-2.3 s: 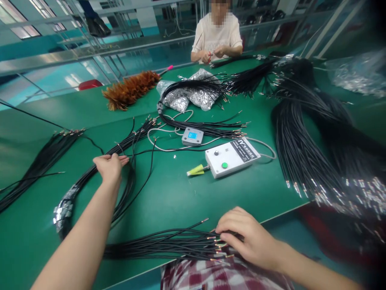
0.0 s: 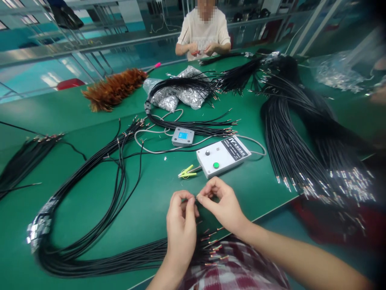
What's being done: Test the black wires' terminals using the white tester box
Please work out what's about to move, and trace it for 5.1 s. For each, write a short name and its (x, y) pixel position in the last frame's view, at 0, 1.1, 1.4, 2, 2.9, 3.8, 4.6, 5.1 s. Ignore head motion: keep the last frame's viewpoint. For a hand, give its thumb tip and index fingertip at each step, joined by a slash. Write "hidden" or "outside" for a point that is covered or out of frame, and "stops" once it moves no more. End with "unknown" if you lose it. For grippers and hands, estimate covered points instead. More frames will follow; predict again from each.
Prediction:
black wire with stripped end: (192, 201) (184, 194) (172, 186) (175, 180) (175, 179) (177, 198) (184, 204) (187, 206)
left hand: (194, 197)/(193, 200) (183, 192)/(184, 196) (175, 181)/(173, 185) (179, 175)/(176, 179) (176, 175)/(177, 179) (183, 192)/(180, 197) (190, 197)/(185, 205) (191, 199)/(186, 207)
right hand: (198, 196)/(207, 194) (194, 187)/(192, 190) (192, 173)/(189, 171) (192, 169)/(192, 173) (225, 175)/(221, 177) (187, 198)/(186, 191) (190, 196)/(194, 203) (192, 197)/(195, 202)

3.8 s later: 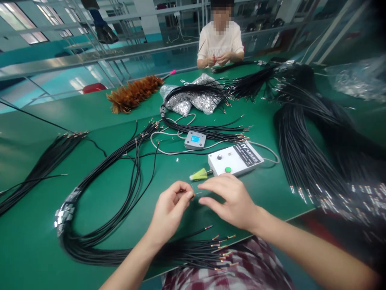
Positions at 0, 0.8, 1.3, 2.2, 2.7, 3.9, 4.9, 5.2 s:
black wire with stripped end: (191, 197) (197, 203) (199, 206) (202, 207) (202, 209) (204, 208) (202, 206) (196, 204)
left hand: (197, 191)/(194, 196) (205, 197)/(199, 204) (206, 198)/(200, 207) (205, 200)/(202, 203) (208, 211)/(203, 216) (214, 209)/(210, 202) (207, 199)/(202, 208) (200, 197)/(197, 205)
right hand: (201, 198)/(200, 190) (204, 197)/(207, 203) (205, 198)/(208, 203) (207, 200)/(209, 208) (215, 198)/(208, 202) (207, 201)/(212, 207) (207, 201)/(208, 208) (222, 184)/(221, 191)

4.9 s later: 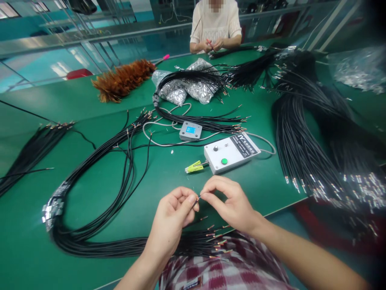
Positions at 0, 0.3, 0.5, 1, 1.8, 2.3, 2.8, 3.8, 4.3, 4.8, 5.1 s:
black wire with stripped end: (196, 199) (190, 198) (196, 198) (195, 200) (113, 146) hidden hidden hidden hidden hidden hidden
black wire with stripped end: (195, 221) (195, 221) (195, 221) (195, 221) (195, 221) (188, 207) (188, 206) (190, 208) (189, 206) (191, 205) (191, 209)
left hand: (202, 192)/(197, 200) (195, 191)/(191, 198) (199, 192)/(197, 196) (200, 202)/(196, 208) (121, 149)/(123, 149) (190, 210)/(195, 215) (190, 210)/(194, 218) (191, 213)/(194, 220) (192, 211)/(195, 217) (192, 211)/(194, 217) (194, 214)/(195, 220)
right hand: (201, 194)/(203, 201) (217, 177)/(216, 183) (200, 193)/(200, 198) (204, 201)/(206, 195) (204, 216)/(205, 218) (200, 203)/(199, 197) (196, 198)/(196, 202) (199, 196)/(196, 200) (207, 211)/(198, 203) (209, 213)/(201, 206) (197, 204)/(197, 207)

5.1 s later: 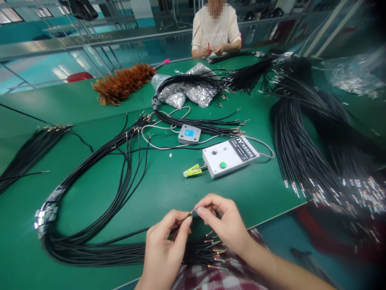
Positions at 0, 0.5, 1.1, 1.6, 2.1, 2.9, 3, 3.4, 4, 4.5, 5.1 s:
black wire with stripped end: (189, 214) (185, 212) (187, 210) (188, 203) (187, 199) (179, 178) (179, 177) (179, 176) (179, 176) (180, 177) (172, 185)
left hand: (192, 220)/(193, 226) (190, 212)/(187, 224) (191, 209)/(191, 194) (191, 201)/(190, 203) (189, 197)/(187, 202) (182, 173)/(180, 178) (181, 173)/(180, 178) (181, 173)/(181, 177) (181, 173)/(181, 177) (181, 173)/(180, 178) (175, 181)/(171, 186)
right hand: (195, 210)/(195, 212) (186, 202)/(187, 209) (192, 205)/(190, 209) (196, 201)/(196, 208) (190, 201)/(196, 204) (195, 169)/(197, 171) (195, 168)/(197, 171) (197, 168)/(197, 170) (196, 172)/(195, 166) (229, 176)/(226, 177) (219, 195)/(212, 191)

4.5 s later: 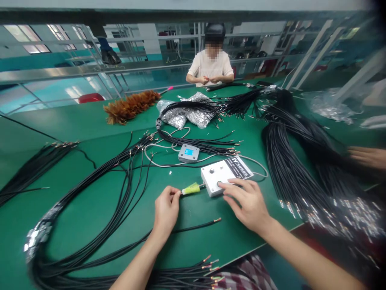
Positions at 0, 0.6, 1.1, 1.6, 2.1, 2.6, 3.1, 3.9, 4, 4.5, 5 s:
black wire with stripped end: (179, 195) (171, 203) (167, 213) (116, 172) hidden hidden hidden hidden hidden hidden hidden
black wire with stripped end: (204, 226) (204, 226) (204, 226) (204, 226) (210, 215) (205, 213) (199, 213) (196, 212) (197, 212) (198, 213) (198, 216)
left hand: (180, 191)/(179, 196) (175, 198)/(171, 204) (165, 217)/(165, 224) (128, 174)/(122, 173) (203, 224)/(208, 228) (200, 223)/(202, 230) (198, 220)/(198, 229) (195, 221)/(194, 232) (195, 221)/(194, 230) (194, 222)/(194, 234) (197, 224)/(197, 233)
right hand: (226, 195)/(223, 196) (217, 214)/(209, 210) (201, 209)/(198, 213) (214, 228)/(210, 218) (218, 220)/(214, 211) (216, 224)/(211, 203) (207, 247)/(205, 216) (210, 232)/(204, 209) (210, 225)/(205, 205) (197, 212)/(195, 217) (197, 209)/(190, 216)

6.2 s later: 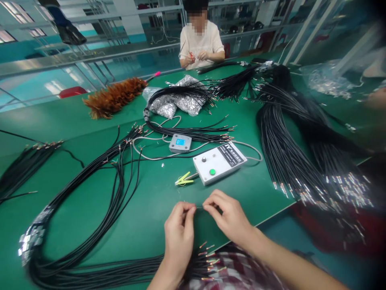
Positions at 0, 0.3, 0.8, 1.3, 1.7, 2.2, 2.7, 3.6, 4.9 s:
black wire with stripped end: (193, 209) (189, 207) (168, 195) (168, 192) (169, 190) (170, 187) (170, 186) (170, 184) hidden
left hand: (194, 208)/(195, 211) (191, 205)/(191, 210) (170, 193)/(170, 198) (171, 188)/(170, 194) (171, 188)/(171, 192) (173, 182)/(172, 186) stops
right hand: (207, 204)/(206, 210) (193, 209)/(197, 211) (189, 186)/(187, 181) (191, 180)/(190, 180) (190, 180)/(189, 180) (191, 175)/(190, 179) (190, 175)/(188, 177) (224, 177)/(218, 177) (218, 237)/(212, 238)

